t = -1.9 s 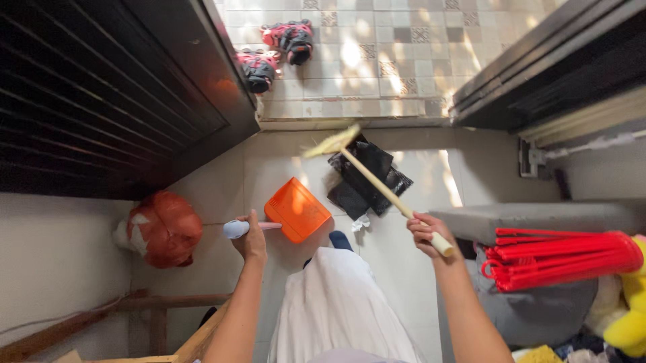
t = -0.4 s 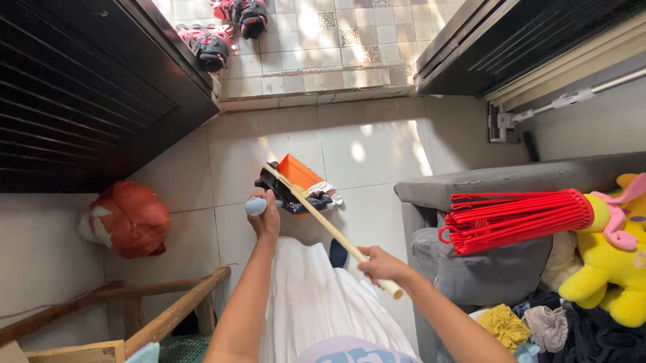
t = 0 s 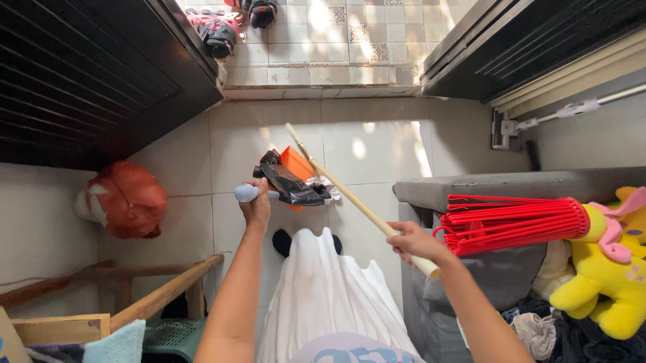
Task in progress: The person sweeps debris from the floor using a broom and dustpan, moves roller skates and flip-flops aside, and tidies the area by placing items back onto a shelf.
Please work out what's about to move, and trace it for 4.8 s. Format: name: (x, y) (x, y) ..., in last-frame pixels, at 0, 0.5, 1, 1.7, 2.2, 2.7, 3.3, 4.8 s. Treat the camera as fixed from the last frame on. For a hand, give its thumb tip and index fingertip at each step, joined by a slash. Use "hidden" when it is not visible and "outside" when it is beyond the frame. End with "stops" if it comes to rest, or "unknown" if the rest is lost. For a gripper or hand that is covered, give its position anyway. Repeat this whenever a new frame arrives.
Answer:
yellow broom: (348, 196) (348, 207) (349, 212) (292, 205) (344, 193) (360, 183) (334, 201) (302, 186)
orange long-handled dustpan: (297, 178) (292, 184) (290, 191) (290, 187) (284, 187) (283, 191) (289, 192) (266, 245)
black plastic bag: (288, 184) (285, 185) (286, 187) (279, 186) (294, 191) (302, 181) (300, 195) (286, 224)
left hand: (264, 180)/(260, 187) (261, 185)/(256, 190) (260, 187)/(255, 191) (256, 192)/(252, 198) (261, 187)/(255, 192) (261, 187)/(254, 190) (259, 190)/(253, 194) (230, 238)/(234, 242)
right hand: (389, 242)/(381, 226) (385, 244)/(380, 241) (384, 250)/(383, 249) (331, 224)/(333, 225) (393, 224)/(392, 220) (405, 227)/(404, 223) (391, 238)/(389, 232) (344, 199)/(349, 201)

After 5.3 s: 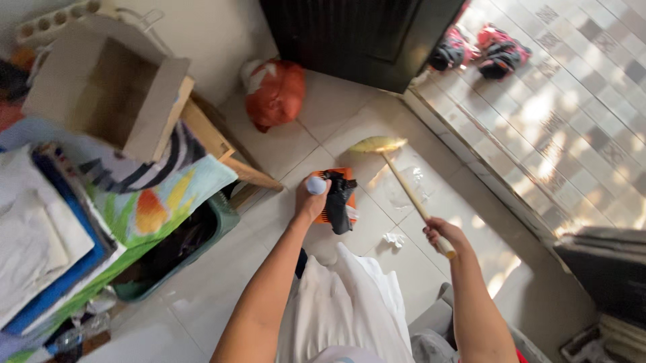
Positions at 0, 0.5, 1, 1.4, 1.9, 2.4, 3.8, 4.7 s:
yellow broom: (408, 192) (439, 214) (449, 226) (473, 217) (444, 224) (433, 204) (432, 263) (378, 260)
orange long-handled dustpan: (330, 197) (356, 188) (386, 196) (392, 199) (372, 194) (368, 191) (363, 213) (356, 210)
black plastic bag: (339, 200) (366, 193) (396, 202) (401, 205) (381, 200) (376, 197) (369, 221) (360, 217)
crumpled white paper: (393, 240) (393, 240) (393, 240) (393, 240) (393, 240) (393, 240) (368, 226) (366, 222)
left hand: (329, 180)/(322, 182) (345, 173)/(338, 178) (360, 177)/(350, 182) (357, 176)/(348, 180) (339, 175)/(329, 180) (327, 177)/(318, 183) (346, 191)/(336, 193) (341, 187)/(332, 189)
right hand: (427, 221)/(427, 222) (446, 257)/(442, 251) (444, 272)/(442, 280) (463, 264)/(457, 272) (444, 265)/(440, 273) (433, 255)/(433, 255) (396, 298)/(396, 304) (357, 314)/(353, 320)

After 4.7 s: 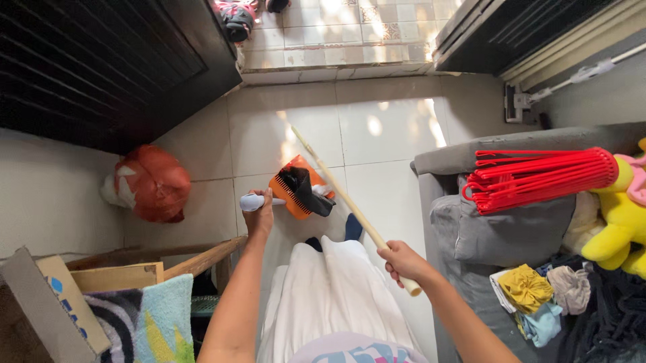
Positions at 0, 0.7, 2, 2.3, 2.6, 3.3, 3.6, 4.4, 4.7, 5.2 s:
yellow broom: (348, 202) (346, 189) (355, 159) (361, 174) (390, 209) (369, 248) (361, 271) (362, 251) (341, 229) (372, 262)
orange long-handled dustpan: (298, 190) (277, 199) (293, 225) (299, 227) (303, 234) (311, 241) (308, 243) (301, 250) (294, 265) (282, 272)
black plastic bag: (306, 192) (289, 199) (303, 220) (308, 222) (312, 230) (321, 240) (315, 243) (311, 248) (303, 263) (292, 269)
crumpled white paper: (321, 190) (306, 196) (314, 208) (318, 213) (323, 221) (331, 230) (330, 233) (328, 239) (321, 248) (311, 254)
clear plastic wrapper: (334, 132) (334, 132) (334, 132) (334, 132) (344, 193) hidden hidden (331, 232) (318, 243) (307, 249)
left hand: (269, 188)/(266, 197) (250, 204)/(250, 215) (264, 255)/(266, 263) (268, 261)/(271, 269) (271, 259)/(272, 267) (283, 249)/(283, 257) (276, 246)/(275, 252) (267, 255)/(264, 260) (252, 273)/(251, 277) (251, 281)/(252, 287)
right hand: (377, 249)/(379, 256) (389, 233)/(391, 228) (385, 196)/(389, 188) (391, 208)/(394, 204) (432, 246)/(433, 242) (396, 285)/(396, 291) (400, 313)/(393, 309) (393, 300)/(389, 297) (364, 263)/(367, 262) (412, 306)/(414, 303)

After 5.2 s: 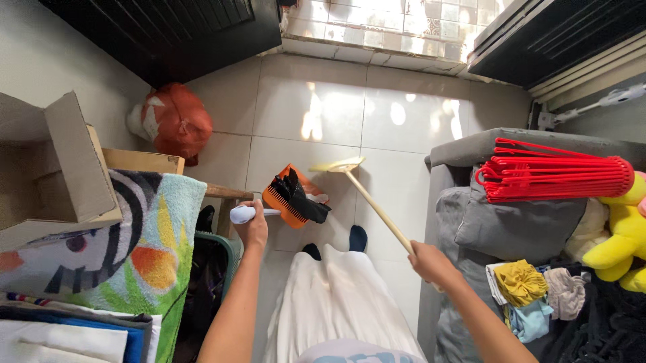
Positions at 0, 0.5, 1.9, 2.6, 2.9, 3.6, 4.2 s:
yellow broom: (378, 209) (363, 206) (342, 215) (346, 214) (370, 210) (345, 227) (331, 224)
orange long-handled dustpan: (290, 199) (297, 195) (297, 201) (276, 229) (277, 223) (283, 216) (279, 216)
black plastic bag: (300, 199) (307, 197) (305, 202) (286, 230) (287, 222) (293, 218) (288, 216)
crumpled white paper: (318, 198) (325, 200) (323, 205) (304, 230) (305, 224) stops
left hand: (259, 199)/(258, 206) (272, 190)/(269, 196) (267, 198)/(262, 202) (237, 231)/(236, 239) (241, 227)/(239, 235) (251, 216)/(248, 221) (250, 216)/(246, 221)
right hand: (409, 254)/(411, 253) (384, 241)/(383, 247) (375, 261)/(373, 259) (383, 256)/(379, 247) (403, 255)/(403, 246) (385, 265)/(381, 263) (371, 270)/(369, 264)

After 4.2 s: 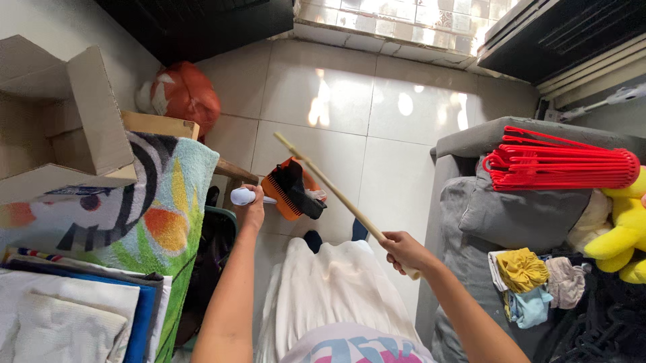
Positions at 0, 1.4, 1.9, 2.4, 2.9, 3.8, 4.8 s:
yellow broom: (341, 198) (354, 211) (345, 217) (332, 238) (330, 261) (323, 276) (381, 259)
orange long-handled dustpan: (289, 190) (294, 215) (285, 228) (283, 251) (287, 254) (278, 274) (292, 270)
black plastic bag: (298, 190) (302, 212) (295, 224) (293, 248) (297, 251) (288, 270) (301, 269)
crumpled white paper: (316, 195) (321, 214) (314, 224) (311, 247) hidden hidden (320, 269)
left hand: (260, 187)/(257, 192) (261, 217)/(258, 224) (253, 233)/(251, 240) (258, 252)/(256, 256) (257, 254)/(254, 260) (249, 274)/(247, 279) (246, 271)/(243, 277)
right hand: (379, 242)/(376, 239) (393, 248)/(390, 247) (384, 255)/(383, 249) (363, 270)/(365, 268) (363, 304)/(363, 299) (363, 314)/(362, 306) (395, 309)/(394, 302)

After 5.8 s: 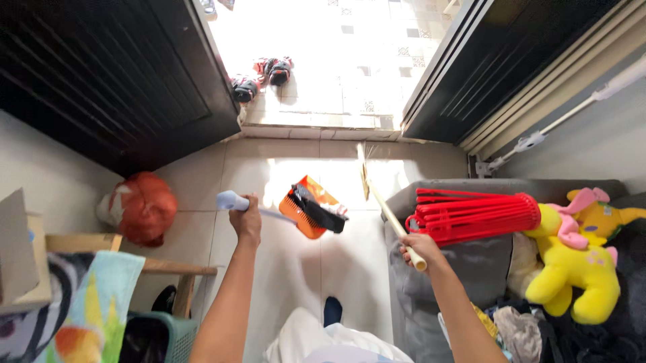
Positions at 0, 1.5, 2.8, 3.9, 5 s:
yellow broom: (385, 209) outside outside outside outside
orange long-handled dustpan: (308, 209) outside outside (179, 11) hidden
black plastic bag: (317, 210) outside outside (180, 8) hidden
crumpled white paper: (334, 209) outside outside (189, 2) hidden
left hand: (254, 195)/(252, 199) outside outside (153, 11)/(144, 26) outside
right hand: (401, 237)/(401, 241) outside outside outside outside

